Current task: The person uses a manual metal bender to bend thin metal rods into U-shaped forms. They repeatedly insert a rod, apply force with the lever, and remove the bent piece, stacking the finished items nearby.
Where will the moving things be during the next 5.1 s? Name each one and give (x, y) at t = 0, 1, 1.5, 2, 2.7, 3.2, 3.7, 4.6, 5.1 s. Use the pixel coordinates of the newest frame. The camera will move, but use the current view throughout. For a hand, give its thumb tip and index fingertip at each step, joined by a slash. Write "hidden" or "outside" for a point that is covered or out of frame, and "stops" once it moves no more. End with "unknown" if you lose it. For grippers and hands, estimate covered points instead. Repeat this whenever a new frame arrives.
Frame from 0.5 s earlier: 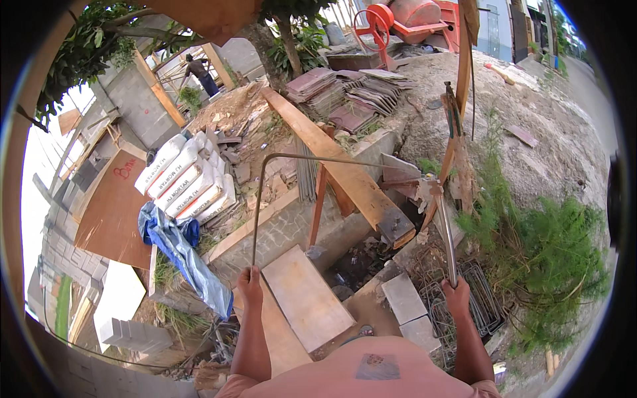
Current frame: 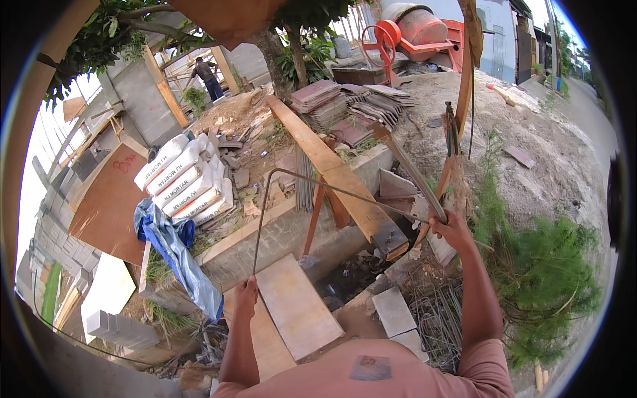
thin bent steel rod: (274, 170) (384, 241) (388, 239) (388, 240) (385, 239) (380, 199) (382, 224) stops
shiny metal pipe bending lever: (413, 174) (459, 289) (459, 288) (450, 298) (449, 302) (472, 244) (452, 284) (438, 292) (439, 295)
left hand: (253, 275)/(254, 289) (321, 295)/(308, 305) (321, 293)/(309, 302) (315, 282)/(301, 290) (311, 282)/(298, 290) (318, 274)/(312, 285) (305, 264)/(294, 271) (302, 248)/(290, 254) (303, 251)/(291, 256)
right hand: (429, 221)/(433, 220) (461, 323)/(471, 330) (462, 325)/(472, 331) (449, 337)/(457, 345) (448, 336)/(457, 344) (473, 284)/(481, 290) (445, 323)/(453, 330) (429, 330)/(436, 338) (430, 333)/(436, 341)

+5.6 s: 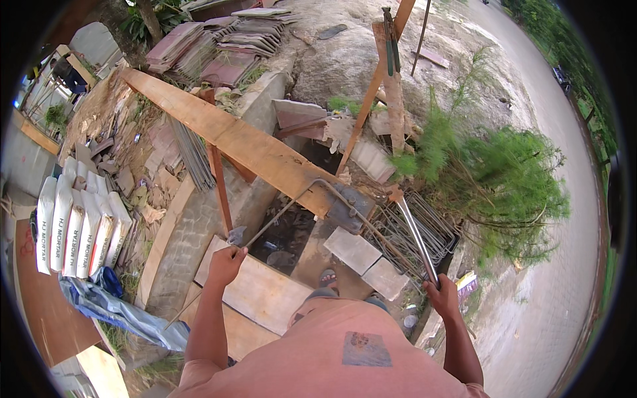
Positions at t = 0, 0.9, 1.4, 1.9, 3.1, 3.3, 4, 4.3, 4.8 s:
thin bent steel rod: (318, 180) (320, 180) (321, 180) (322, 182) (316, 181) (308, 175) (322, 179) (339, 209) (322, 186)
shiny metal pipe bending lever: (418, 239) (430, 220) (419, 230) (429, 205) (409, 187) (402, 180) (400, 170) (405, 180) (404, 235)
left hand: (247, 247)/(237, 260) (275, 215)/(266, 234) (276, 217)/(266, 236) (275, 219)/(265, 239) (277, 225)/(262, 226) (387, 280)/(378, 265) (446, 329)/(437, 330) (410, 340)/(415, 322) (294, 345)/(290, 343)
right hand: (426, 283)/(435, 287) (457, 255)/(464, 255) (456, 236)/(460, 233) (454, 197)/(456, 192) (434, 179)/(434, 176) (428, 173)/(428, 170) (435, 165)/(434, 163) (442, 185)/(441, 181) (428, 254)/(436, 249)

